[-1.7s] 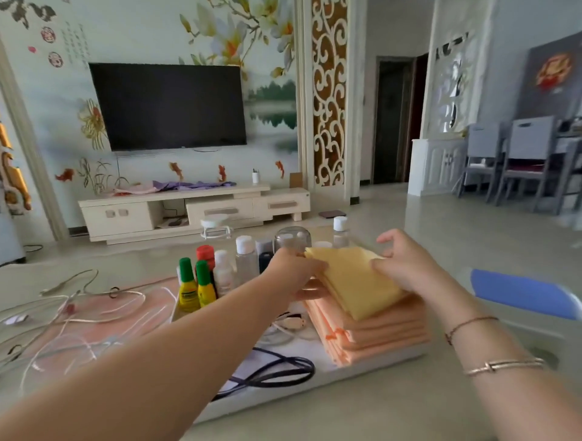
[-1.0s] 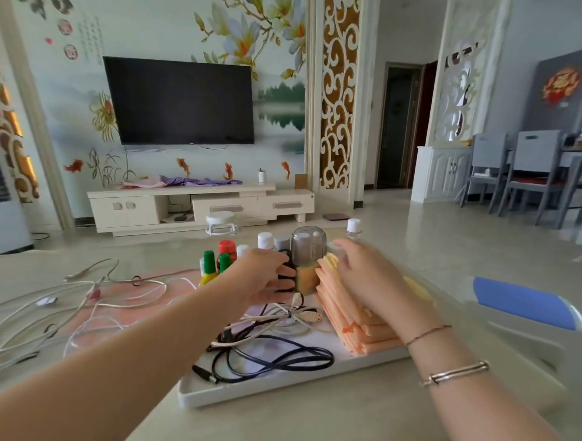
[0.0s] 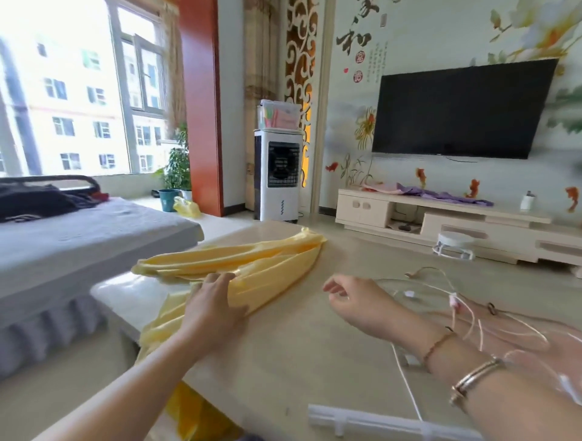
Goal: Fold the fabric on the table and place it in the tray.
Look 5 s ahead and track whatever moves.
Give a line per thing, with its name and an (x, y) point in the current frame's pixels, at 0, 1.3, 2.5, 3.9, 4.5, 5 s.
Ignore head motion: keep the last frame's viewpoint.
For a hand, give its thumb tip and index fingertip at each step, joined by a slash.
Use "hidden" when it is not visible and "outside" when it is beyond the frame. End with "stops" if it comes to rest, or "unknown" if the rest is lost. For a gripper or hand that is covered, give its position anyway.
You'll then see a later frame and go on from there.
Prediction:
yellow satin cloth: (214, 296) (443, 339) (478, 331) (447, 203) (415, 281) (424, 341)
left hand: (248, 306)/(234, 276) (472, 380)/(457, 316) (417, 317)/(411, 328) (369, 169)/(382, 148) (319, 283)/(315, 278) (319, 294)/(325, 291)
right hand: (328, 295)/(321, 290) (575, 272)/outside outside (540, 183)/(528, 136) (546, 329)/(533, 333) (556, 337)/(559, 356)

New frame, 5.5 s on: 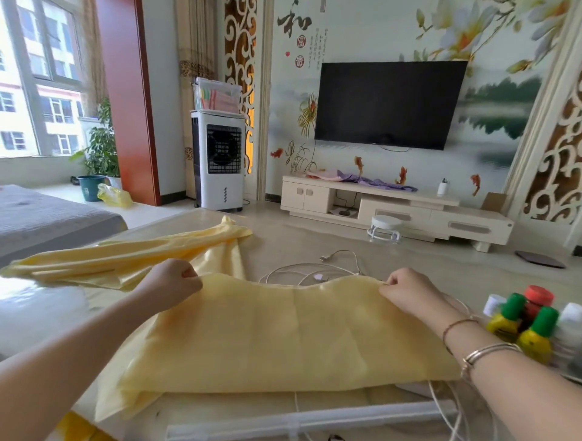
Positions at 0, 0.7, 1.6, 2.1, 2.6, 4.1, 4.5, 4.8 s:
yellow satin cloth: (286, 335) (288, 332) (292, 322) (287, 327) (283, 317) (250, 320) (237, 322) (229, 321)
left hand: (199, 279)/(195, 285) (217, 282)/(211, 259) (213, 350)/(243, 327) (204, 307)/(196, 318) (209, 297)/(210, 280) (337, 312)/(321, 282) (196, 305)/(175, 290) (179, 308)/(143, 304)
right hand: (387, 291)/(389, 294) (355, 285)/(361, 268) (385, 342)/(369, 332) (373, 299)/(379, 306) (360, 290)/(372, 280) (321, 256)/(321, 251) (270, 275)/(271, 288) (258, 309)/(263, 295)

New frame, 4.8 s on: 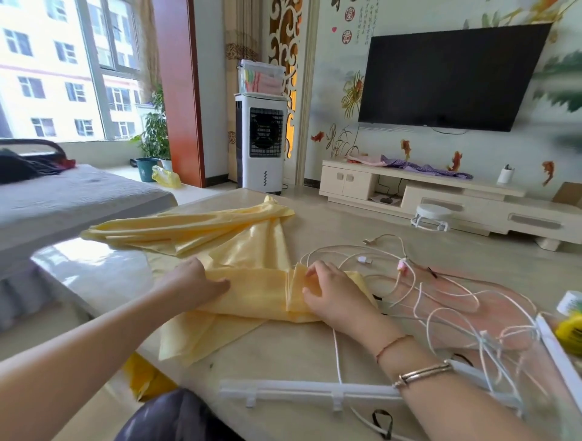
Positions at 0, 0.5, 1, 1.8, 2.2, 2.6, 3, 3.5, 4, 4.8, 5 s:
yellow satin cloth: (273, 293) (276, 290) (324, 292) (339, 286) (455, 277) outside outside outside outside stops
left hand: (228, 276)/(196, 270) (231, 251)/(224, 251) (332, 243)/(315, 240) (349, 303)/(341, 268) (491, 257)/(540, 265) outside outside outside outside (217, 257)/(221, 249) (228, 276)/(216, 258)
right hand: (302, 284)/(307, 271) (292, 303)/(293, 274) (355, 249)/(350, 261) (363, 273)/(371, 257) (544, 224)/(532, 220) outside outside outside outside (295, 263)/(288, 247) (240, 278)/(253, 247)

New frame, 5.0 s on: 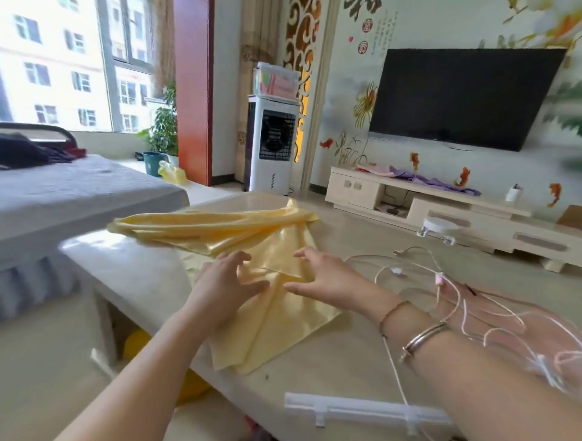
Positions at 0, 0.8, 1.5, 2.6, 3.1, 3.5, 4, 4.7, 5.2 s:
yellow satin cloth: (255, 282) (333, 284) (413, 354) (416, 329) (416, 307) (481, 313) (487, 324) (517, 152) (451, 270)
left hand: (269, 281)/(254, 260) (363, 257)/(351, 219) (415, 316)/(422, 294) (441, 321)/(429, 296) (422, 297)/(408, 299) (525, 300)/(467, 267) (360, 276)/(346, 279) (382, 132)/(407, 100) (309, 244)/(312, 242)
right hand: (283, 283)/(293, 251) (457, 230)/(448, 231) (513, 321)/(506, 322) (496, 290)/(497, 296) (450, 360)/(445, 283) (546, 264)/(526, 280) outside outside (580, 305)/(566, 312)

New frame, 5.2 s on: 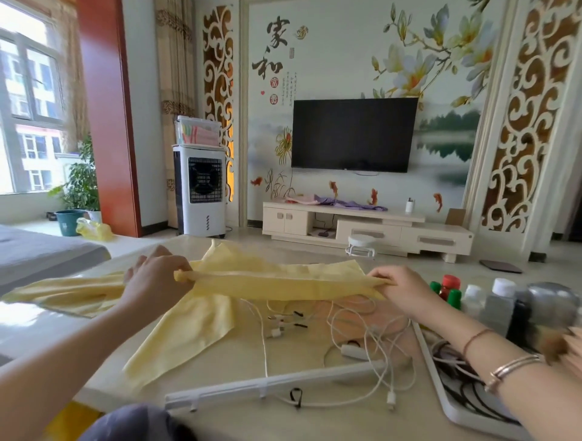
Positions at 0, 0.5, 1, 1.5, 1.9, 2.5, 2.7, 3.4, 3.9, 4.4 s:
yellow satin cloth: (277, 277) (271, 305) (269, 328) (270, 326) (265, 319) (269, 312) (265, 314) (264, 312) (261, 311) (243, 311)
left hand: (192, 278)/(192, 276) (183, 282)/(185, 276) (188, 295)/(187, 300) (197, 296)/(187, 274) (246, 361)/(244, 337) (194, 303)/(197, 318) (190, 301)/(186, 313) (216, 288)/(220, 277) (297, 309)/(292, 300) (302, 312)/(299, 297)
right hand: (368, 284)/(359, 290) (369, 297)/(371, 301) (359, 295)/(367, 299) (340, 289)/(348, 275) (330, 350)/(308, 320) (356, 304)/(353, 310) (350, 296)/(350, 300) (336, 301)/(342, 295) (336, 286)/(339, 286) (301, 266)/(302, 266)

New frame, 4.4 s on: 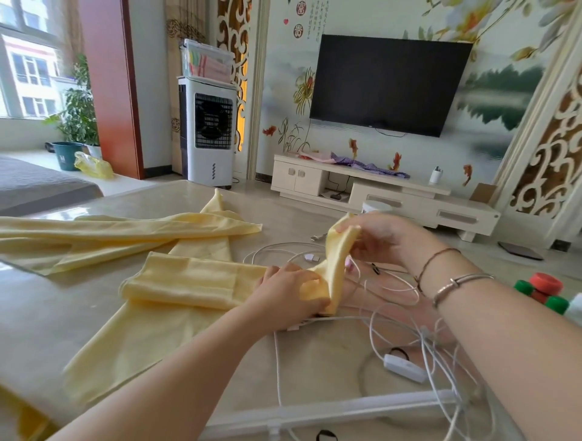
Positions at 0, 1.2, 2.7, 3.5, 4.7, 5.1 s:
yellow satin cloth: (250, 285) (225, 288) (291, 285) outside outside outside
left hand: (328, 296)/(324, 274) (173, 268)/(137, 247) (276, 291)/(280, 267) (570, 237)/(561, 250) outside outside
right hand: (334, 235)/(336, 235) (244, 290)/(246, 270) (316, 279)/(334, 261) outside outside outside

